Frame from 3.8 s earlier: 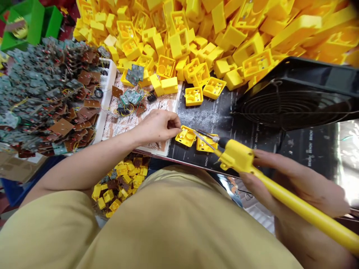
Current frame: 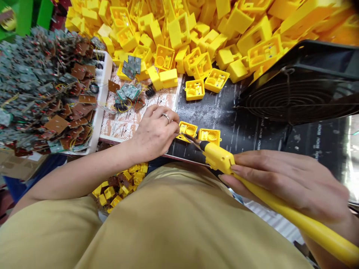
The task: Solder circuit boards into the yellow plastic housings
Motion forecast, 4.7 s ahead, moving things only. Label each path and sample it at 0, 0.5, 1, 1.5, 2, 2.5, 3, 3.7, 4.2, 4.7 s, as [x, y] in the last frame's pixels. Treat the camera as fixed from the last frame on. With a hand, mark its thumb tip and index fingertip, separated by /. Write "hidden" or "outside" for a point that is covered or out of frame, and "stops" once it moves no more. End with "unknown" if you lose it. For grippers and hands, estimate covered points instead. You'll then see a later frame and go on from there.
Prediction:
yellow soldering gun: [230, 166] [243, 151] [255, 137] [239, 127] [221, 125] [225, 117] [252, 137] [243, 174] [242, 173] [237, 161]
yellow plastic housing: [187, 132] [187, 132] [187, 132] [135, 163] hidden hidden hidden hidden hidden hidden
yellow plastic housing: [209, 137] [209, 137] [209, 137] [208, 141] [196, 137] [193, 134] stops
yellow plastic housing: [169, 78] [169, 78] [169, 78] [169, 78] [169, 78] [172, 78] [174, 90] stops
green circuit board with wires: [132, 66] [132, 66] [132, 66] [132, 66] [132, 66] [162, 64] [161, 132] hidden hidden hidden
bunch of wired circuit boards: [128, 95] [128, 95] [128, 95] [128, 95] [135, 98] [137, 94] [127, 97] stops
left hand: [178, 130]/[175, 132] [178, 130]/[174, 132] [173, 129]/[179, 119] [143, 164]/[157, 151] [135, 94]/[134, 98] [140, 11]/[136, 26] [176, 128]/[177, 128] [178, 134]/[179, 135] [179, 132]/[179, 135] [184, 127]/[182, 128]

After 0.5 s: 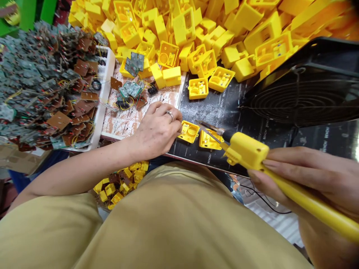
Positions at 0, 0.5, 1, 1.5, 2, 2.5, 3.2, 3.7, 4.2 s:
yellow soldering gun: [246, 152] [258, 138] [241, 128] [223, 126] [228, 118] [255, 139] [245, 176] [243, 174] [239, 163]
yellow plastic housing: [188, 132] [188, 132] [135, 162] hidden hidden hidden hidden hidden hidden
yellow plastic housing: [211, 139] [211, 139] [209, 141] [197, 137] [194, 134] stops
yellow plastic housing: [172, 75] [172, 75] [172, 75] [172, 75] [174, 77] [176, 89] stops
green circuit board with wires: [135, 64] [135, 64] [135, 64] [135, 64] [164, 62] [162, 131] hidden hidden hidden
bunch of wired circuit boards: [130, 93] [130, 93] [130, 93] [136, 96] [138, 93] [128, 95] stops
left hand: [179, 129]/[175, 132] [174, 128]/[180, 119] [143, 163]/[158, 150] [136, 92]/[135, 97] [142, 7]/[138, 22] [177, 128]/[178, 127] [179, 134]/[180, 135] [180, 132]/[180, 134] [185, 126]/[183, 128]

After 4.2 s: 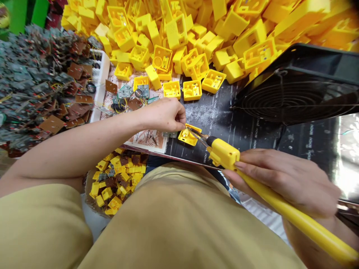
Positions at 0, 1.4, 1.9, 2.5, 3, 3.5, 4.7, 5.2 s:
yellow soldering gun: [233, 161] [239, 170] [237, 169] [231, 93] [205, 107] [202, 98] [202, 103] [206, 103]
yellow plastic housing: [190, 134] [190, 134] [190, 134] [191, 135] [183, 154] stops
yellow plastic housing: [192, 90] [192, 90] [192, 90] [192, 90] [195, 117] [195, 114] [193, 121] [192, 121]
green circuit board with wires: [153, 100] [153, 100] [153, 100] [153, 100] [151, 97] [148, 94] hidden hidden
left hand: [181, 127]/[179, 129] [178, 131]/[175, 135] [179, 132]/[175, 134] [180, 132]/[182, 129] [163, 130]/[169, 118] [158, 93]/[154, 92] unknown
right hand: [225, 170]/[236, 172] [238, 177]/[247, 176] [235, 175]/[242, 180] [210, 117]/[207, 107] [194, 126]/[189, 117] [174, 131]/[181, 114] [190, 127]/[189, 114] [194, 129]/[191, 114]

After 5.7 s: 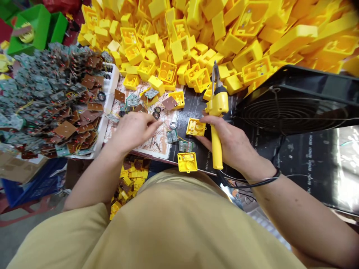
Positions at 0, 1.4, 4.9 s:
yellow soldering gun: [217, 112] [247, 161] hidden
left hand: [162, 121]/[156, 124] [179, 134]/[179, 136] [194, 134]/[190, 123]
right hand: [198, 137]/[200, 122] [242, 166]/[249, 151] unknown

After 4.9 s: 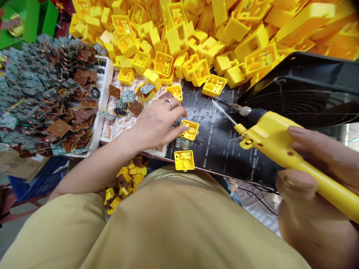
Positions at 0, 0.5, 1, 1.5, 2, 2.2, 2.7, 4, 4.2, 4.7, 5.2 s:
yellow soldering gun: hidden [218, 101] [188, 74] [231, 112] [233, 123] [229, 121] [222, 126] [229, 163] [231, 172] hidden hidden
yellow plastic housing: [184, 160] [151, 173] hidden hidden hidden hidden hidden hidden hidden hidden hidden
yellow plastic housing: [190, 129] [164, 155] hidden hidden hidden hidden hidden hidden hidden hidden hidden
yellow plastic housing: [174, 93] [174, 93] [178, 103] [199, 131] [203, 134] [199, 141] [196, 142] [192, 138] stops
green and brown circuit board: [167, 96] [167, 96] [167, 96] [164, 69] [160, 121] [156, 129] hidden hidden hidden hidden hidden
left hand: [190, 132]/[187, 120] [160, 169]/[166, 173] [140, 173]/[139, 176] [167, 81]/[170, 65] [164, 134]/[163, 114] [157, 135]/[156, 123] [158, 138]/[157, 139] [183, 131]/[182, 131] [183, 131]/[181, 131] [182, 131]/[180, 132] [180, 135]/[183, 138]

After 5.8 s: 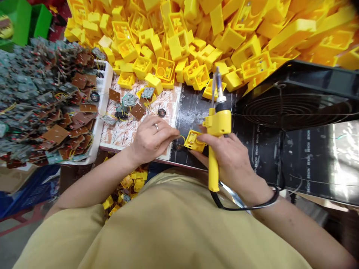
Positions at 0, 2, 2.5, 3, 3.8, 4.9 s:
yellow soldering gun: [217, 131] [257, 169] [283, 151] [245, 142] [233, 123] [239, 126]
yellow plastic housing: [153, 83] [153, 83] [153, 83] [153, 83] [187, 131] [189, 132]
yellow plastic housing: [146, 96] [146, 96] [146, 96] [172, 113] [215, 142] [217, 139]
green circuit board with wires: [148, 93] [148, 93] [148, 93] [148, 93] [185, 124] hidden
left hand: [178, 134]/[179, 136] [181, 135]/[181, 136] [191, 154]/[207, 137] [156, 99]/[157, 86] [179, 127]/[184, 121] [177, 111]/[180, 101]
right hand: [193, 146]/[193, 138] [253, 180]/[257, 178] [242, 170]/[247, 149] [220, 153]/[219, 150] [207, 148]/[213, 129] [220, 150]/[215, 136]

